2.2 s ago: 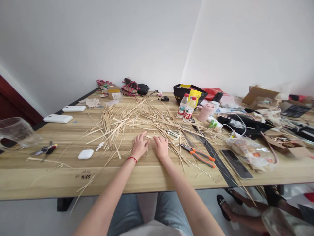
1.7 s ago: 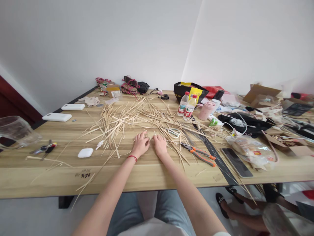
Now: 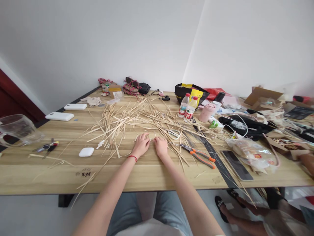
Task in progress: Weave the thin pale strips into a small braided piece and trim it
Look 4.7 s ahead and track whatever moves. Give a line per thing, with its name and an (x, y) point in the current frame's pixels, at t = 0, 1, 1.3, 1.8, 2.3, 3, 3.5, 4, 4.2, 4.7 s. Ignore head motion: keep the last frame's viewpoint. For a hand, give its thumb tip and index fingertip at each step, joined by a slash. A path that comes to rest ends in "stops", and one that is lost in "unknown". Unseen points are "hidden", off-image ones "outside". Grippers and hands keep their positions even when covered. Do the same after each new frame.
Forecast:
right hand: (154, 140)/(155, 142) (153, 141)/(154, 141) (153, 142)/(152, 142) (153, 141)/(152, 141) (157, 139)/(154, 140) (155, 141)/(152, 140) (152, 146)/(149, 145) (151, 137)/(151, 140) stops

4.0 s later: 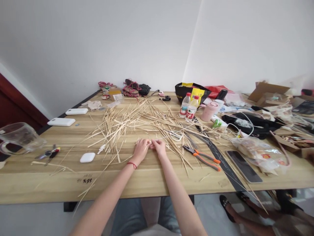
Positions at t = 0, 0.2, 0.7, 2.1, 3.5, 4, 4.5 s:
small braided piece of pale strips: (151, 144) (149, 142) (149, 146) (143, 152) (150, 150) (150, 148) (148, 148)
left hand: (150, 144)/(150, 144) (149, 146)/(148, 146) (148, 149)/(150, 150) (143, 144)/(142, 145) (148, 150)/(148, 143) (127, 129)/(125, 131) unknown
right hand: (152, 139)/(152, 142) (152, 140)/(151, 143) (151, 141)/(153, 144) (147, 144)/(148, 147) (151, 141)/(149, 141) stops

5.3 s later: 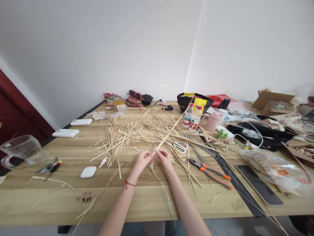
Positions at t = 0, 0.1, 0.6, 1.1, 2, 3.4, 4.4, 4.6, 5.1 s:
long thin pale strip: (169, 133) (169, 136) (171, 132) (158, 138) (159, 138) (158, 138) (162, 138) (164, 138) (160, 138)
left hand: (154, 153)/(153, 156) (147, 151)/(147, 154) (153, 155)/(152, 159) (153, 153)/(155, 161) (153, 153)/(154, 161) (153, 155)/(154, 164) (155, 155)/(154, 164) (155, 156)/(155, 163) (155, 158)/(154, 163)

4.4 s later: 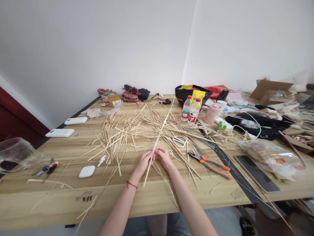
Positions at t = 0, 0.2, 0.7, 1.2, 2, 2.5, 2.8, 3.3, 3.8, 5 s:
long thin pale strip: (160, 133) (163, 133) (159, 134) (149, 133) (152, 131) (153, 131) (153, 131) (159, 129) (154, 126) (159, 127)
right hand: (155, 151)/(154, 152) (155, 151)/(156, 154) (155, 152)/(156, 153) (153, 156)/(153, 157) (153, 155)/(155, 158) (154, 153)/(155, 157) (153, 152)/(154, 156) (155, 151)/(156, 154) (152, 154)/(153, 157) (156, 150)/(156, 153)

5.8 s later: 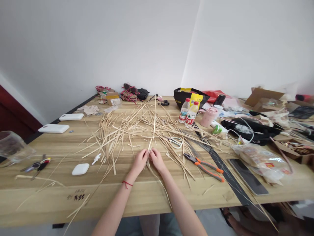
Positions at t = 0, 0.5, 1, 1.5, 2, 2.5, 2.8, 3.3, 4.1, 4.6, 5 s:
long thin pale strip: (155, 125) (154, 122) (160, 124) (155, 122) (153, 126) (153, 129) (159, 128) (137, 131) (133, 129) (122, 123) (121, 122)
left hand: (149, 152)/(150, 156) (149, 153)/(150, 156) (149, 155)/(150, 158) (148, 154)/(148, 158) (142, 149)/(143, 154) (137, 147)/(138, 152) (146, 152)/(146, 154) (146, 150)/(146, 148) (142, 151)/(144, 150) stops
right hand: (150, 151)/(151, 156) (151, 151)/(152, 156) (151, 152)/(152, 156) (151, 151)/(151, 155) (154, 149)/(155, 154) (157, 150)/(158, 155) (152, 153)/(152, 158) (148, 160)/(149, 164) (152, 156)/(153, 161) (150, 155)/(152, 161) (150, 154)/(151, 160)

